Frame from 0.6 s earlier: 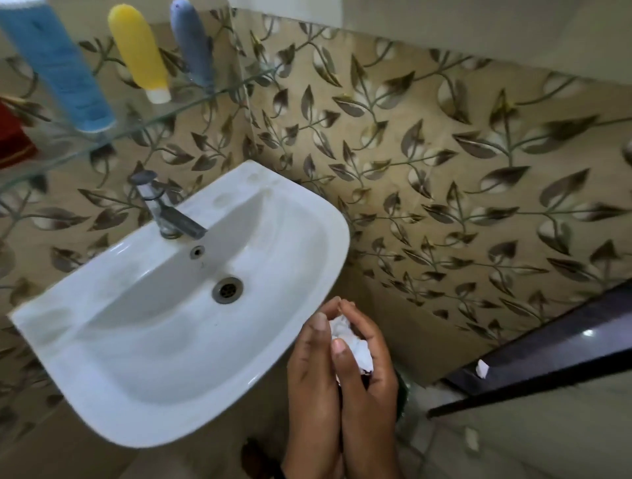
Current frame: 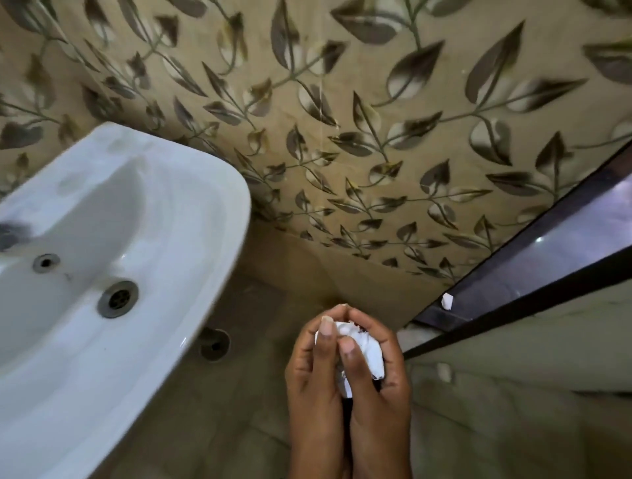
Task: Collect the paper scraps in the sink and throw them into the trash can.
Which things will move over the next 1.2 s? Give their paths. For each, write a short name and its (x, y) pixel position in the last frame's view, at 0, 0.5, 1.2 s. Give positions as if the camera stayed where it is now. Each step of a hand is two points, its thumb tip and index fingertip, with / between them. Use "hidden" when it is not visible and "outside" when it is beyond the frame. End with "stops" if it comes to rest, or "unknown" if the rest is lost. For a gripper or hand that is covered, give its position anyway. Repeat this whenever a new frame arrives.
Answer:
crumpled white paper scraps: (354, 354) (362, 364) (335, 349)
left hand: (337, 327)/(353, 316) (357, 344)/(360, 332) (320, 346)/(307, 340)
right hand: (344, 344)/(348, 320) (369, 356)/(367, 348) (351, 344)/(369, 334)

